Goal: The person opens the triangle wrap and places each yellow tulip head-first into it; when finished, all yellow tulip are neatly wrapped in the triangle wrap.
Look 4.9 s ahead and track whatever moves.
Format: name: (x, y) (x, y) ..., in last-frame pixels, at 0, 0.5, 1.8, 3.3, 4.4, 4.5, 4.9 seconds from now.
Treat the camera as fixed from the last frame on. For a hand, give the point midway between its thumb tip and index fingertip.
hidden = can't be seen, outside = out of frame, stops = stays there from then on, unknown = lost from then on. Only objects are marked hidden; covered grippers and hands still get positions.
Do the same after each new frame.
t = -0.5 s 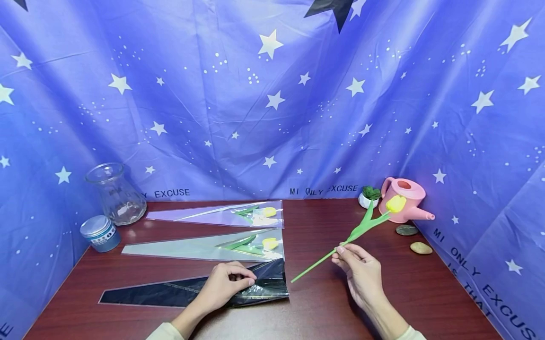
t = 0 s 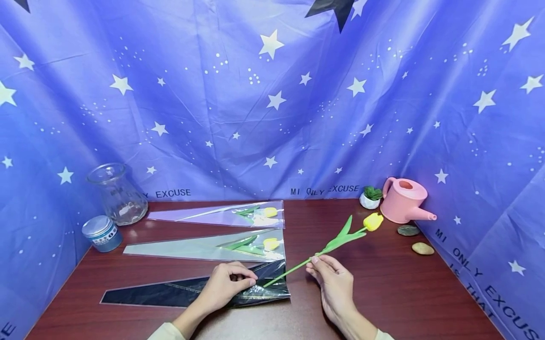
yellow tulip with green stem: (326, 250) (305, 261) (298, 273) (298, 274) (282, 282) (278, 283) (264, 286)
right hand: (318, 259) (297, 270) (318, 253) (336, 261) (319, 278) (315, 279) (299, 285)

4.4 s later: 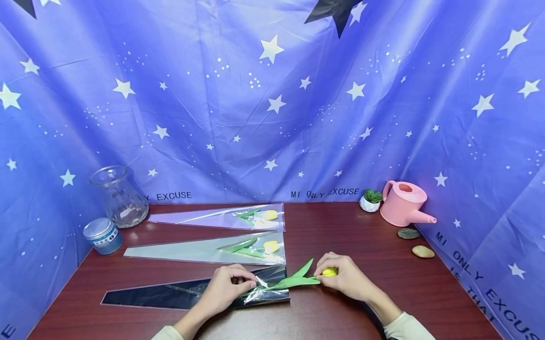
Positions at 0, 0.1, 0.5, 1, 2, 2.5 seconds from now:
yellow tulip with green stem: (282, 284) (278, 285) (263, 288) (264, 288) (258, 286) (245, 291)
right hand: (319, 281) (315, 282) (299, 287) (306, 286) (301, 284) (285, 285)

